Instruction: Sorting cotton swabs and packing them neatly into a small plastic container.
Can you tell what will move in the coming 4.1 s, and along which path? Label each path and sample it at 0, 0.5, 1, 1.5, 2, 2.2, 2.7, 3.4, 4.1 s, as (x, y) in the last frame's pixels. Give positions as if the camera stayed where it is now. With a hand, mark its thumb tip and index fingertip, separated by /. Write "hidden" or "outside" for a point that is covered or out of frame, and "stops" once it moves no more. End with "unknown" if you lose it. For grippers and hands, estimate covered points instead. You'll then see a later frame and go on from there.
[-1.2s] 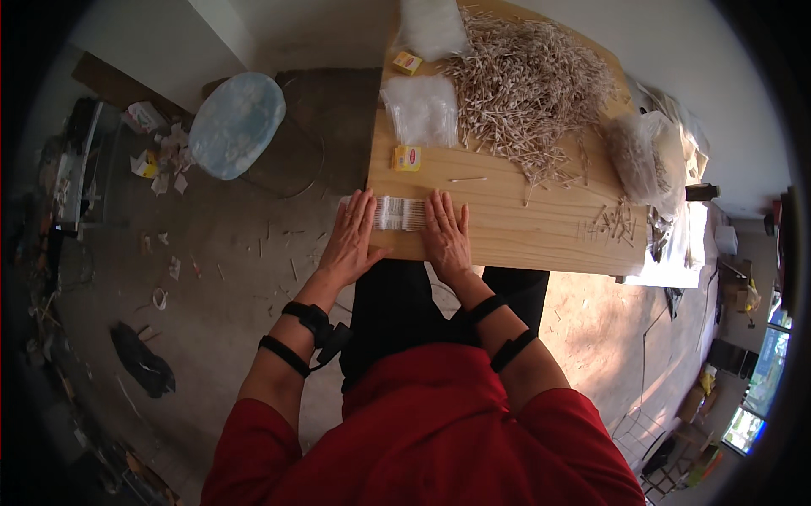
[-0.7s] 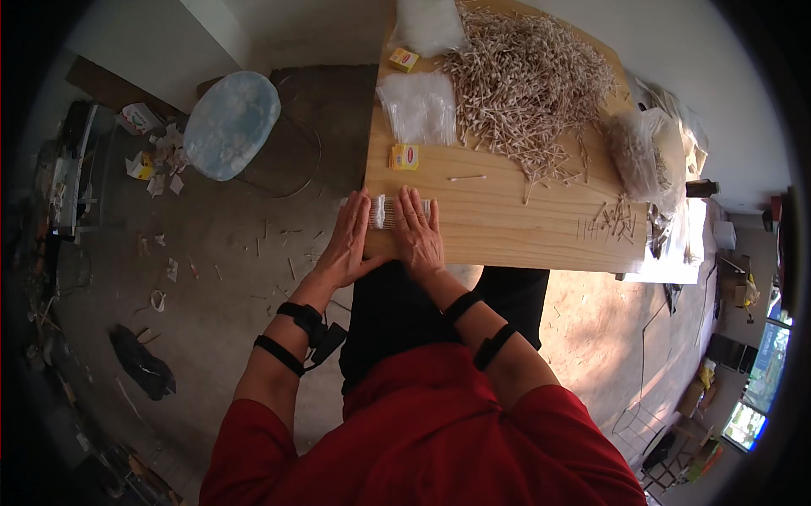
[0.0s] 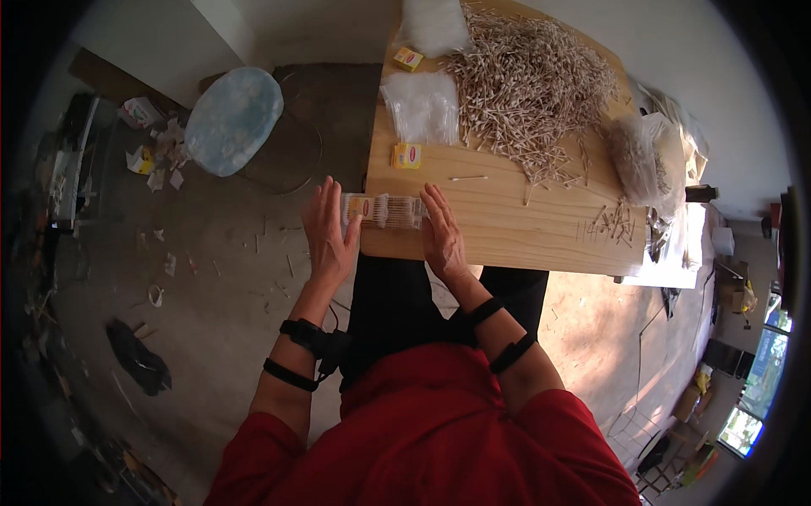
bunch of aligned cotton swabs: (398, 211) (387, 214) (364, 214) (362, 213) (354, 214) (349, 213) stops
left hand: (369, 224)/(346, 185) (337, 196)/(340, 204) (339, 202)/(341, 204) (357, 204)/(362, 203) (374, 209)/(369, 214) (347, 205)/(355, 203) stops
right hand: (427, 218)/(422, 193) (417, 205)/(412, 181) (387, 198)/(382, 177) (388, 196)/(382, 176) (374, 200)/(385, 166) (398, 223)/(411, 185) (377, 237)/(387, 201) (393, 248)/(391, 211) (377, 240)/(380, 203)

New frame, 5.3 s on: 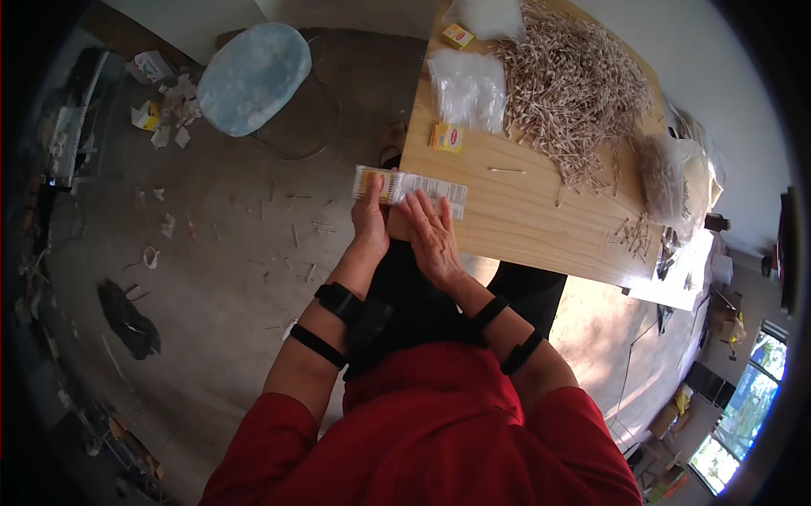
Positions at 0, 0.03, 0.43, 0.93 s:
right hand: (416, 231)/(407, 198) (415, 230)/(407, 197) (415, 224)/(407, 187) (437, 202)/(435, 175)

